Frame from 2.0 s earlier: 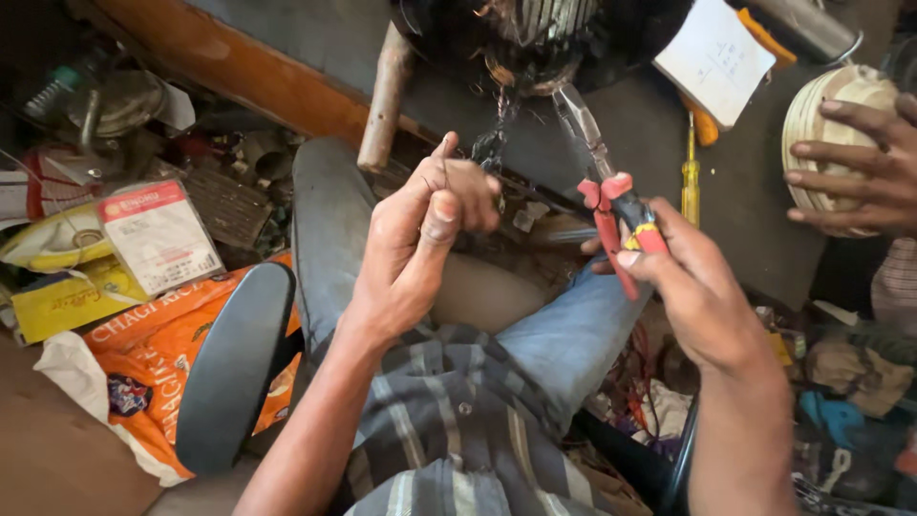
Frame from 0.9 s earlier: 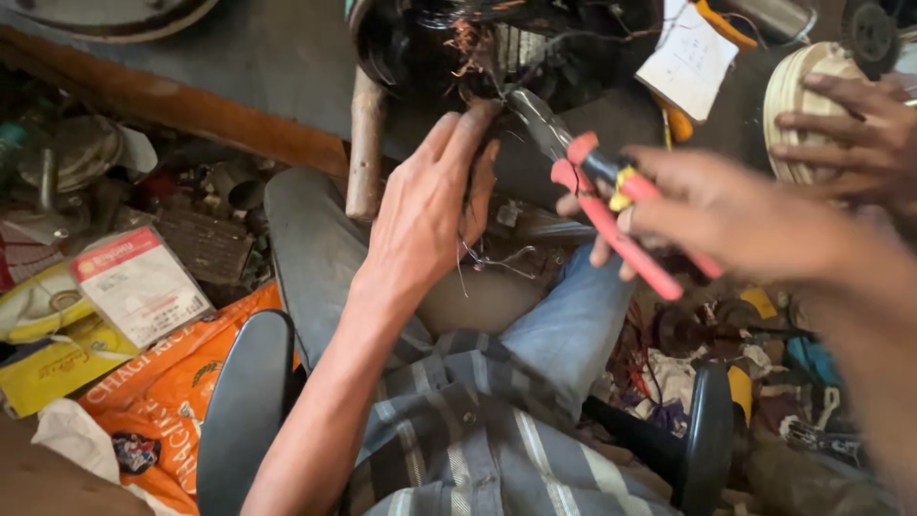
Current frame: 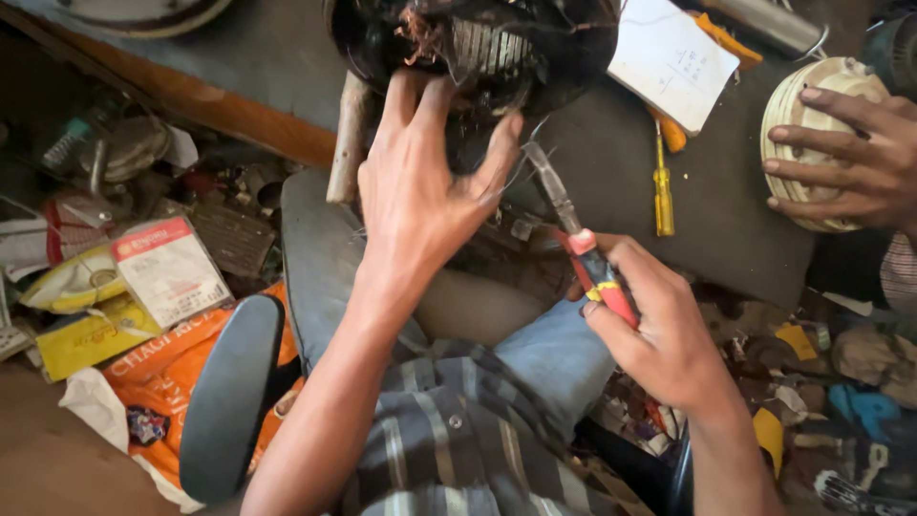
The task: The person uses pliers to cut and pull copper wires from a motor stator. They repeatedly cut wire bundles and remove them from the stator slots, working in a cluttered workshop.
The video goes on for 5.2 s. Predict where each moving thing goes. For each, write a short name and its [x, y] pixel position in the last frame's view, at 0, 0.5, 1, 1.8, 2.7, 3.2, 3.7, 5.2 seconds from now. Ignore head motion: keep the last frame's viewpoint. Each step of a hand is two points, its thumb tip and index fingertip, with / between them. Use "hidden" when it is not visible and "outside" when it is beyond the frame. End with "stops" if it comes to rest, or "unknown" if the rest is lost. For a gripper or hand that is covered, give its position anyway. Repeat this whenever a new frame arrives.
red-handled pliers: [579, 239] [580, 252] [584, 191] [587, 146] [583, 154] [571, 151] [568, 144] [553, 144]
blackened copper wire bundle: [467, 143] [444, 186] [450, 189] [455, 183] [462, 134] [443, 126] [455, 139] hidden
left hand: [500, 120]/[457, 90] [477, 208]/[457, 175] [410, 260]/[452, 162] [491, 268]/[483, 255] [474, 133]/[454, 103] [455, 112]/[465, 112] [479, 133]/[458, 115] [460, 100]/[441, 57]
right hand: [593, 302]/[578, 244] [594, 315]/[580, 258] [610, 261]/[588, 217] [637, 171]/[610, 173] [618, 212]/[641, 198] [606, 179]/[609, 198] [610, 160]/[602, 180] [623, 164]/[586, 198]

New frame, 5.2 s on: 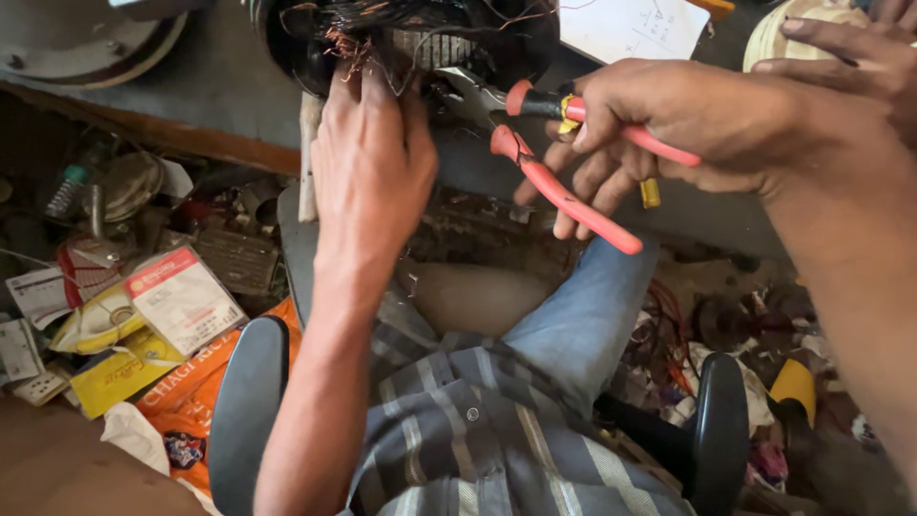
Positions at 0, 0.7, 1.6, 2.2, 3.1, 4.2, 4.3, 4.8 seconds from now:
red-handled pliers: [516, 122] [518, 137] [494, 162] [476, 145] [478, 144] [524, 308] [443, 470] [455, 483]
left hand: [410, 93]/[383, 53] [431, 98]/[419, 76] [408, 91]/[388, 65] [415, 97]/[401, 79] [412, 93]/[384, 58] [426, 64]/[413, 76] [420, 61]/[410, 62] [421, 59]/[415, 51]
right hand: [590, 131]/[559, 171] [593, 168]/[546, 181] [538, 192]/[491, 170] [499, 202]/[505, 184] [525, 196]/[480, 166] [585, 368]/[548, 307] [586, 407]/[542, 348] [555, 448]/[511, 392]

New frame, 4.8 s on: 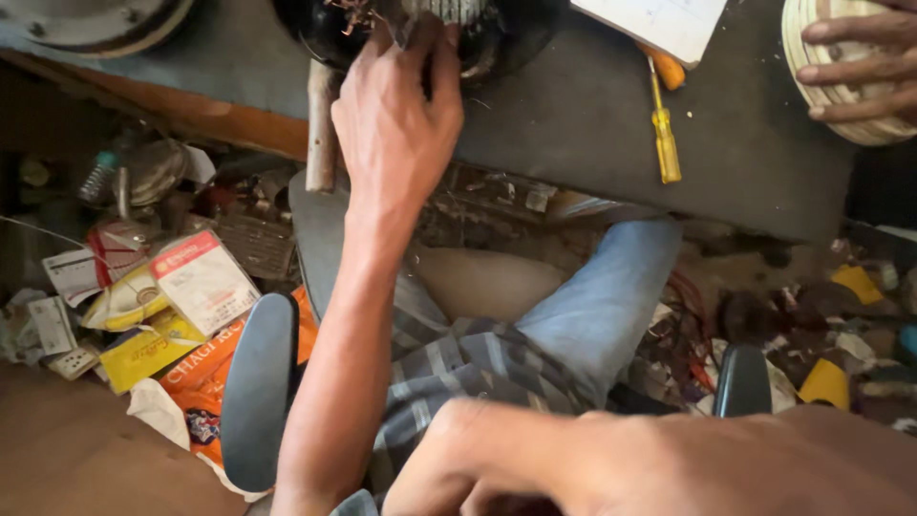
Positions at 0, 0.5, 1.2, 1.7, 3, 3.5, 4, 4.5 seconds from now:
red-handled pliers: [462, 452] [475, 467] [546, 177] [512, 120] [590, 224] [660, 147] [577, 91] [577, 91]
blackened copper wire bundle: hidden hidden hidden hidden [429, 110] [428, 134] [440, 142] [449, 135]
left hand: [446, 34]/[440, 26] [446, 42]/[439, 32] [442, 56]/[444, 41] [441, 75]/[439, 48] [463, 189]/[464, 170] [472, 184]/[461, 144] [392, 142]/[424, 136] [443, 128]/[459, 163]
right hand: [562, 426]/[521, 370] [551, 472]/[495, 455] [570, 246]/[542, 204] [570, 177]/[532, 171] [624, 271]/[607, 234] [680, 205]/[671, 148] [522, 254]/[520, 208] [470, 182]/[481, 168]

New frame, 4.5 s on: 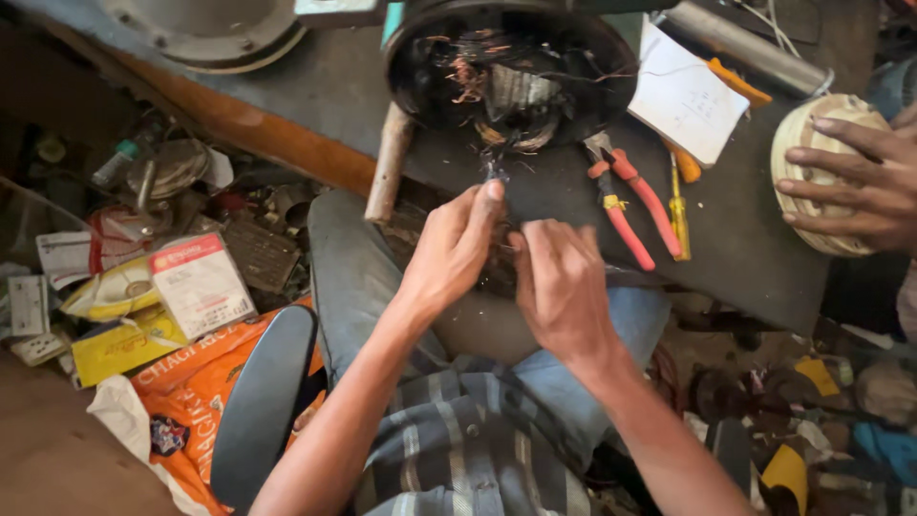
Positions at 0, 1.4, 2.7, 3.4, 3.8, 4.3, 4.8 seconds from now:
blackened copper wire bundle: [496, 193] [495, 208] [500, 208] [510, 200] [514, 231] [510, 237] [517, 256]
left hand: [492, 187]/[496, 218] [520, 221]/[508, 220] [515, 232]/[498, 219] [490, 192]/[494, 176] [510, 162]/[522, 193] stops
right hand: [512, 238]/[522, 227] [525, 261]/[524, 239] [525, 258]/[541, 215] [507, 230]/[506, 205] [503, 252]/[527, 228] [516, 272]/[501, 263] [513, 284]/[536, 242]

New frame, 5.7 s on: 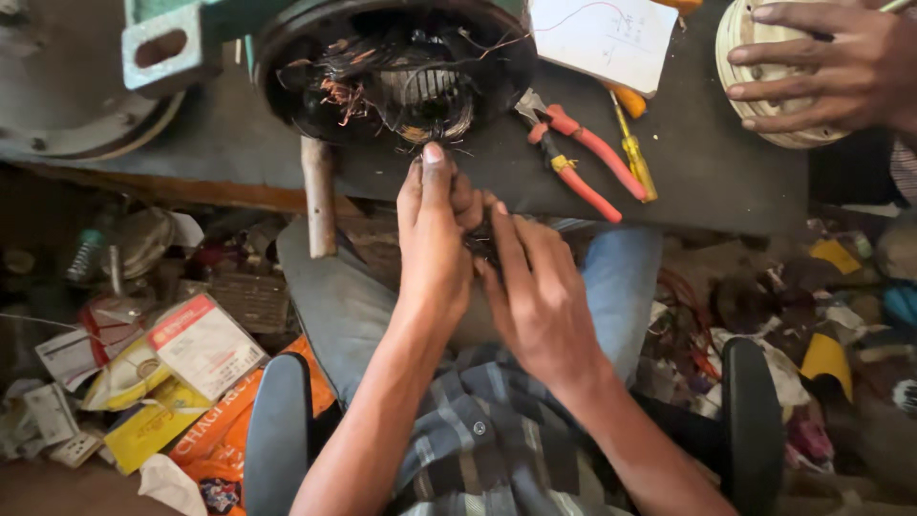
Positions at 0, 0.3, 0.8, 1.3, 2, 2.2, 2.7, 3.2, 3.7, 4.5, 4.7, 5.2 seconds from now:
red-handled pliers: [555, 132] [555, 132] [555, 132] [555, 132] [545, 134] [543, 128] [563, 117] [590, 210] [611, 228] [527, 189] [529, 168] [520, 145]
blackened copper wire bundle: [477, 238] [469, 247] [471, 242] [477, 263] [436, 147] [420, 146] [420, 128] [420, 137] [410, 114] [413, 122] [408, 164] [402, 165]
left hand: [434, 141]/[454, 174] [433, 138]/[453, 172] [443, 140]/[460, 172] [432, 139]/[446, 174] [429, 160]/[439, 179] [433, 134]/[438, 144] [423, 131]/[433, 142] [421, 142]/[434, 147] [422, 131]/[437, 146] [421, 140]/[427, 142] [421, 143]/[413, 134] [412, 148]/[410, 141]
right hand: [484, 267]/[499, 207] [485, 264]/[489, 256] [487, 296]/[495, 258] [483, 279]/[467, 285] [568, 200]/[588, 133] [569, 189]/[590, 127] [591, 164]/[606, 152] [645, 271]/[613, 240] [588, 284]/[608, 242] [571, 235]/[550, 214] [584, 206]/[565, 192] [558, 168]/[573, 178]

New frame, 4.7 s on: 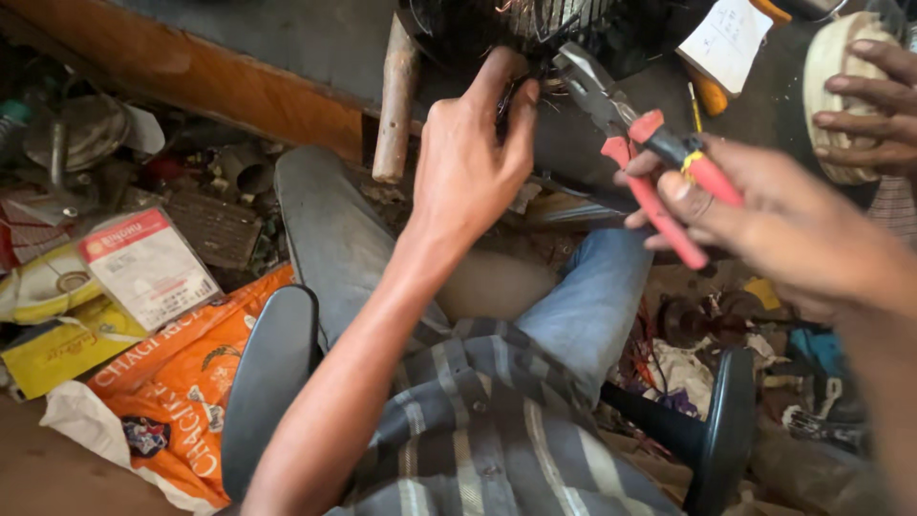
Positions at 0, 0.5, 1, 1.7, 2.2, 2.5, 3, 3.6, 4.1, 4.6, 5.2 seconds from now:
red-handled pliers: [633, 140] [639, 112] [606, 113] [607, 134] [634, 140] [625, 134] [608, 132] [601, 136] [598, 119] [633, 198] [612, 277]
blackened copper wire bundle: [506, 106] [506, 105] [502, 118] [502, 96] [504, 97] [516, 89] [510, 92] hidden hidden hidden hidden
left hand: [531, 87]/[520, 76] [525, 89]/[523, 81] [525, 91]/[520, 81] [530, 76]/[510, 55] [527, 62]/[506, 54] [532, 63]/[522, 45] [523, 70]/[517, 48] [515, 62]/[492, 43] [514, 78]/[495, 60] [520, 80]/[507, 66] [552, 34]/[533, 9]
right hand: [669, 192]/[635, 176] [660, 148]/[652, 164] [629, 150]/[614, 176] [592, 186]/[612, 166] [645, 168]/[585, 178] [640, 157]/[579, 163] [591, 164]/[571, 180] [590, 173]/[553, 159] [575, 183]/[590, 144] [614, 241]/[604, 215] [600, 296]/[580, 271]

